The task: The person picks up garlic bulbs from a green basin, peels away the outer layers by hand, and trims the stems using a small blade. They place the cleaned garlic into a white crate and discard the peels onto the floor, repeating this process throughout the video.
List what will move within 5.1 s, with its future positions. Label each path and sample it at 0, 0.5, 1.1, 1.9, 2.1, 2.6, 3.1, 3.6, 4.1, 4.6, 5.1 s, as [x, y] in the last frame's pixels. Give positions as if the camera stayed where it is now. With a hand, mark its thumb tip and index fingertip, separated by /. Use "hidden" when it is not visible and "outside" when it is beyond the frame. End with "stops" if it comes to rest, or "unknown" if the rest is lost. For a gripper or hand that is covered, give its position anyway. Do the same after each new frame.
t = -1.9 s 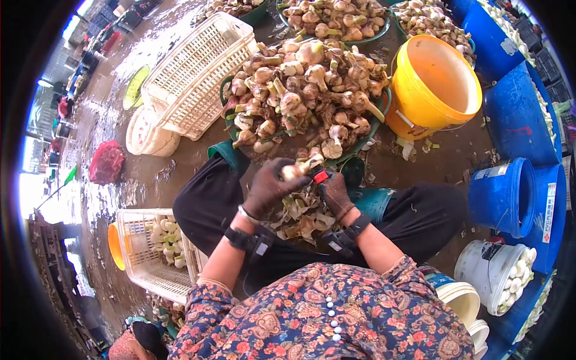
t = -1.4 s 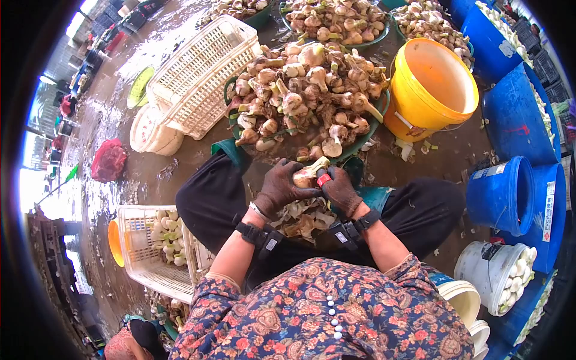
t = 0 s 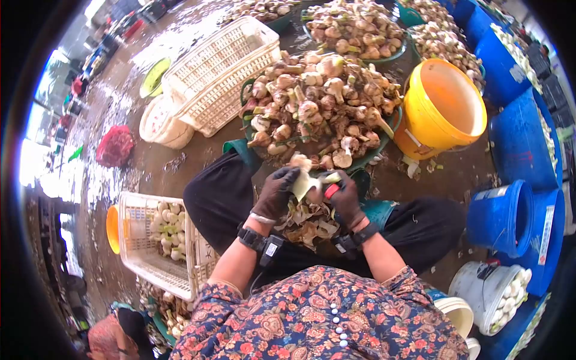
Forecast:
small blade with red band: [331, 190] [368, 173] [354, 171] [349, 170] [345, 169] [345, 174] [349, 175] [342, 177] [337, 195] [346, 177] [355, 173]
garlic bulb: [306, 184] [349, 170] [447, 80] hidden hidden hidden hidden hidden hidden hidden hidden
small garlic bulb: [326, 163] [326, 163] [326, 163] [329, 166] [330, 163] [330, 171] [330, 173] [328, 179] [323, 181] [328, 177] [337, 176]
left hand: [299, 170]/[304, 170] [293, 207]/[292, 200] [312, 165]/[310, 159] [329, 171]/[334, 162] [335, 165]/[332, 156] [337, 181]/[337, 163] [334, 181]/[330, 161] [323, 181]/[323, 175] [314, 179]/[317, 174] [312, 178]/[318, 179] [299, 196]/[289, 188]
right hand: [323, 186]/[323, 175] [365, 163]/[350, 171] [351, 158]/[347, 168] [347, 160]/[330, 171] [345, 158]/[338, 166] [340, 162]/[337, 172] [351, 162]/[332, 170] [337, 165]/[331, 173] [326, 189]/[323, 175] [338, 170]/[333, 171] [348, 166]/[339, 172]

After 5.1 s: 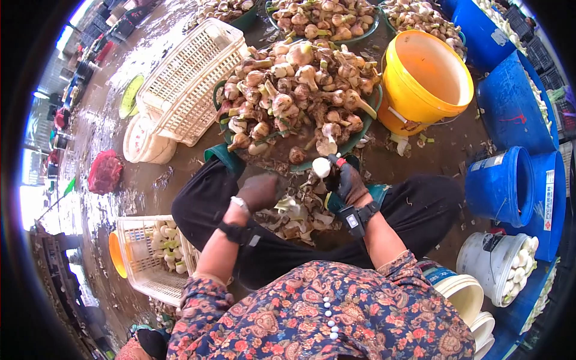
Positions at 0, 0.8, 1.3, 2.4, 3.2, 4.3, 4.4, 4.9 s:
small blade with red band: [339, 162] [317, 110] [315, 172] [331, 171] [342, 175] [330, 172] [334, 169] hidden
small garlic bulb: [321, 167] [269, 100] hidden hidden hidden hidden hidden hidden
garlic bulb with green stem: [297, 155] [267, 157] [298, 174] [302, 177] [313, 179] [312, 180] [311, 182] [312, 176]
left hand: [285, 195]/[274, 187] [264, 143]/[264, 153] [304, 187]/[294, 162] [297, 169]/[300, 178] [310, 189]/[312, 177] [311, 195]/[307, 184] [308, 203]/[302, 194] [271, 189]/[282, 195]
right hand: [330, 156]/[322, 164] [312, 95]/[288, 100] [308, 163]/[316, 169] [322, 169]/[315, 172] [327, 167]/[316, 162] [320, 165]/[319, 166] [326, 162]/[321, 168] [330, 173]/[316, 167]

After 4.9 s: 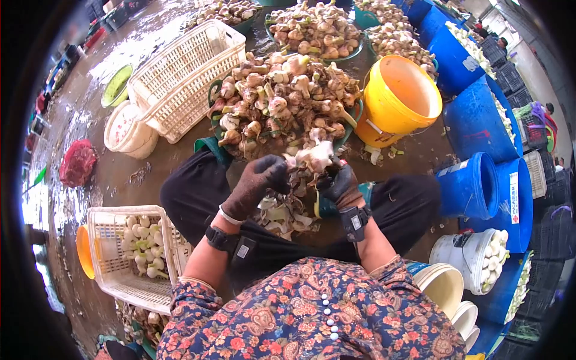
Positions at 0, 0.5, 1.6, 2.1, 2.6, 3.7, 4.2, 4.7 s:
small blade with red band: hidden hidden [337, 158] [327, 161] [340, 157] [328, 163] stops
garlic bulb with green stem: [320, 157] [317, 160] [325, 174] [321, 173] [326, 169] [314, 177] [314, 180] [222, 68]
left hand: [284, 165]/[290, 174] [307, 165]/[311, 172] [323, 193]/[321, 186] [316, 182]/[316, 169] [318, 177]/[312, 185] [301, 202]/[293, 195] [306, 215]/[301, 209] [228, 97]/[236, 92]
right hand: [330, 159]/[316, 155] [314, 174]/[310, 161] [329, 153]/[321, 161] [325, 155]/[317, 164] [320, 163]/[321, 160] [324, 154]/[319, 164] [323, 158]/[315, 167] [326, 150]/[307, 161]

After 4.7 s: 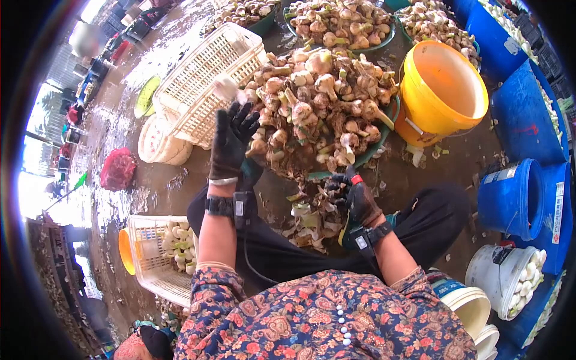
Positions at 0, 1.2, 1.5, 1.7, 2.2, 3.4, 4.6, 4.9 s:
small blade with red band: [356, 179] [341, 189] [350, 187] [358, 181] [354, 195] [341, 197] [376, 177] [364, 180]
garlic bulb: hidden [323, 184] [325, 179] [338, 187] [333, 193] [316, 188] [354, 173] [341, 182]
left hand: [236, 118]/[246, 109] [334, 198]/[322, 170] [323, 173]/[327, 174] [339, 197]/[331, 170] [306, 173]/[310, 171] [311, 195]/[314, 180] [308, 204]/[307, 204] [306, 189]/[297, 173]
right hand: [352, 165]/[333, 177] [336, 180]/[336, 190] [343, 180]/[332, 182] [357, 167]/[333, 178] [344, 183]/[328, 179] [327, 191]/[324, 178] [367, 169]/[352, 169] [358, 172]/[348, 172]

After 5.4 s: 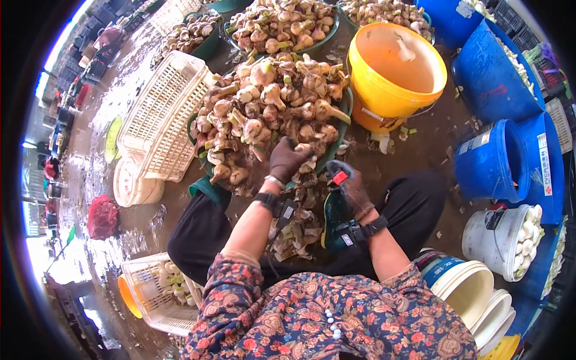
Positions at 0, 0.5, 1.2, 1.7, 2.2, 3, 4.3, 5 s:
small blade with red band: [339, 177] [315, 193] [317, 201] [323, 191] [317, 195] [309, 213] [324, 203] [329, 191]
garlic bulb: [304, 151] [294, 196] [295, 209] [306, 201] [305, 206] [296, 205] [291, 206] [302, 191]
left hand: [308, 150]/[298, 146] [308, 204]/[297, 182] [301, 208]/[303, 204] [309, 208]/[301, 183] [297, 201]/[299, 197] [287, 198]/[289, 195] [265, 199]/[280, 193] [288, 207]/[281, 195]
right hand: [332, 163]/[327, 162] [304, 187]/[305, 188] [304, 196]/[302, 196] [318, 176]/[300, 198] [308, 190]/[297, 200] [293, 213]/[286, 200] [308, 199]/[291, 200] [314, 185]/[299, 182]

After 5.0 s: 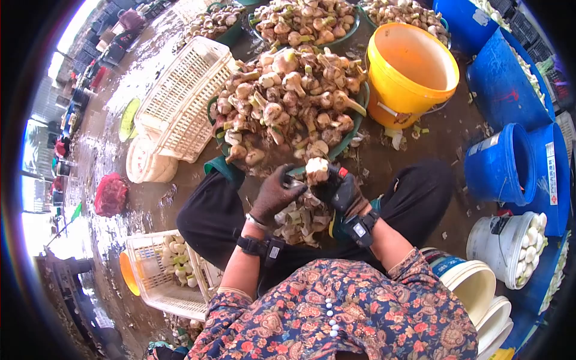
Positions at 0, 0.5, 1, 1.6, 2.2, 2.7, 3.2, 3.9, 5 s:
small blade with red band: [342, 173] [322, 183] [330, 177] [327, 179] [324, 181] [325, 182] [327, 182] [325, 188] [365, 160]
garlic bulb: [317, 169] [303, 185] hidden hidden hidden hidden hidden hidden hidden
garlic bulb: hidden hidden hidden hidden [314, 187] [307, 183] [308, 181] [305, 189] [343, 160]
left hand: [302, 184]/[296, 174] [310, 193]/[306, 172] [141, 140]/[135, 141] [320, 160]/[310, 135] [319, 197]/[312, 177] [309, 194]/[303, 174] [303, 189]/[304, 175] [298, 185]/[302, 183] [262, 195]/[261, 191]
right hand: [329, 166]/[315, 162] [311, 176]/[298, 186] [324, 166]/[312, 177] [324, 172]/[320, 180] [316, 176]/[316, 182] [315, 182]/[313, 185] [320, 175]/[315, 185] [312, 187]/[304, 179] [358, 159]/[340, 150]

